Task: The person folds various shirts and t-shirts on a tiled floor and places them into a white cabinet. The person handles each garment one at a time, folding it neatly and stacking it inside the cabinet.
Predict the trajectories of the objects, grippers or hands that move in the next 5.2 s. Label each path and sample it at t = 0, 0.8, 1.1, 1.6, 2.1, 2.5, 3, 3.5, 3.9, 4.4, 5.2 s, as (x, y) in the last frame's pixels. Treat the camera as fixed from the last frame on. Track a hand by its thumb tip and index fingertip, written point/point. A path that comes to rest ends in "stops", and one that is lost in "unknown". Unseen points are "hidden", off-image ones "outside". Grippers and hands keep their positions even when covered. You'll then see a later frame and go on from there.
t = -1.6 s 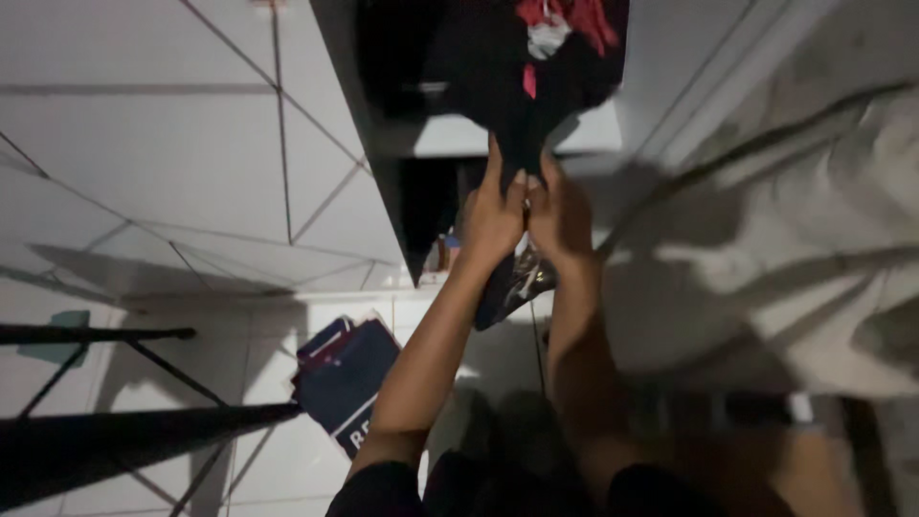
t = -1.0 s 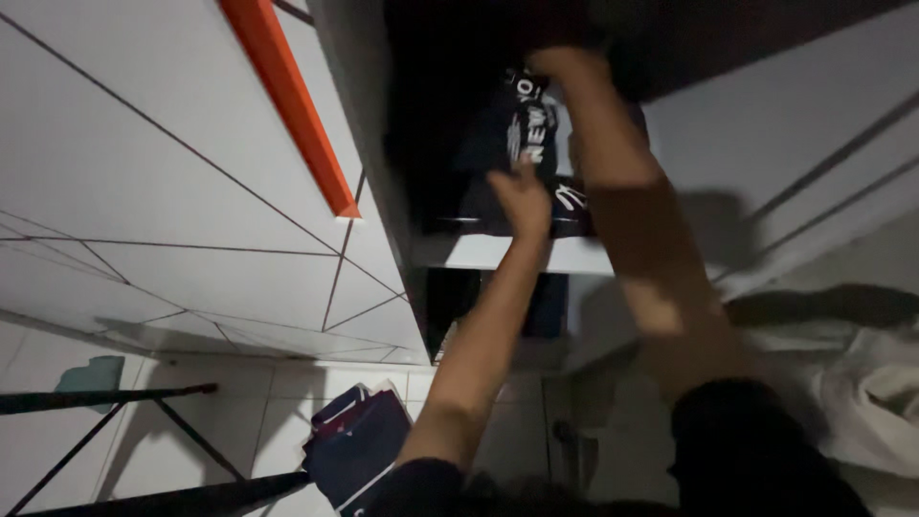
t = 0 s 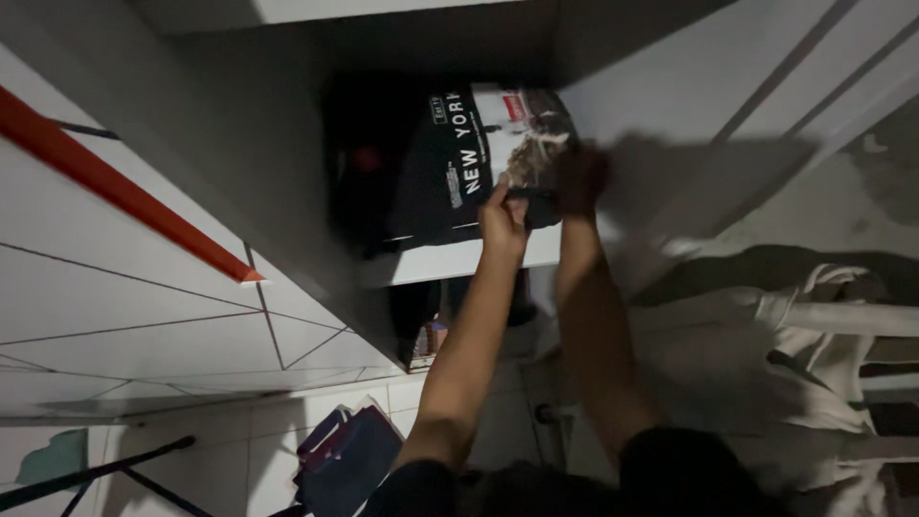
navy BETAWI t-shirt: (352, 462) (352, 462) (352, 462) (352, 462) (352, 462) (352, 462) (352, 462) (352, 462) (374, 482) (381, 474) (405, 505)
left hand: (500, 176)/(507, 179) (389, 191)/(397, 194) (466, 205)/(434, 189) (430, 113)/(418, 107) (416, 125)/(401, 96) (452, 219)/(427, 178) (459, 359)/(448, 337) outside outside outside outside
right hand: (562, 143)/(568, 150) (541, 126)/(560, 104) (511, 125)/(530, 93) (505, 132)/(519, 98) (520, 128)/(536, 106) (479, 197)/(506, 164) (461, 329)/(462, 318) outside outside outside (416, 514)/(417, 490)

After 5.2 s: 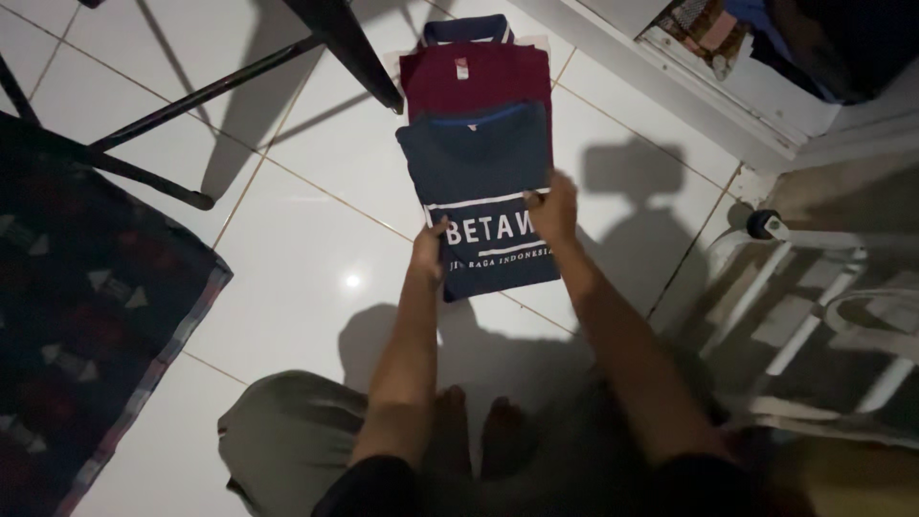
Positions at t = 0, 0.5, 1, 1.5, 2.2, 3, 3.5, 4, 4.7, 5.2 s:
navy BETAWI t-shirt: (482, 198) (482, 196) (482, 196) (501, 182) (835, 33) outside outside outside outside outside
left hand: (449, 219)/(450, 209) (450, 185)/(436, 162) (452, 185)/(435, 168) (490, 182)/(478, 151) outside unknown
right hand: (520, 202)/(540, 178) (522, 183)/(541, 181) (514, 169)/(542, 152) (535, 180)/(537, 158) outside unknown

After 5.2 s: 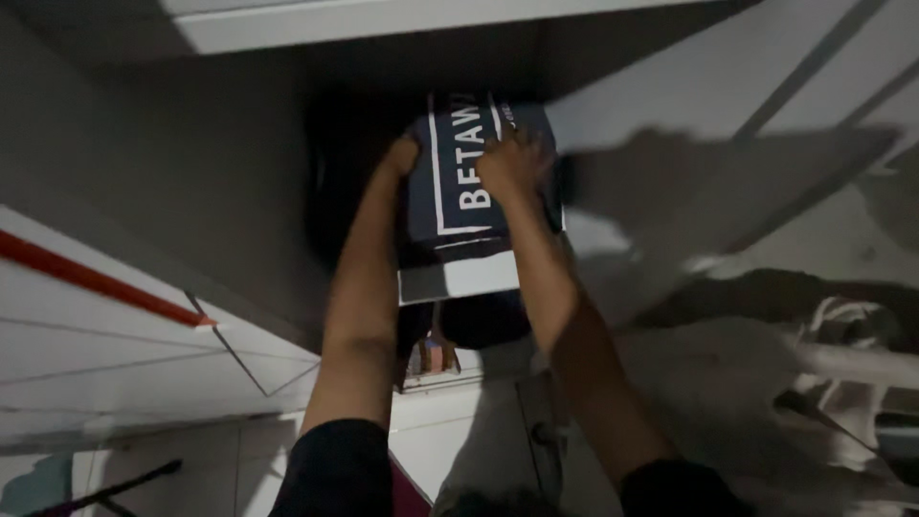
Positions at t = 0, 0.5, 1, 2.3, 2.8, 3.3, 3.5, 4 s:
maroon t-shirt: (406, 491) (406, 491) (406, 491) outside outside outside outside outside
left hand: (427, 137)/(410, 118) (392, 133)/(377, 120) (398, 195)/(386, 181) outside outside outside outside outside
right hand: (490, 145)/(501, 118) (484, 115)/(500, 112) (499, 188)/(531, 162) outside outside outside outside outside

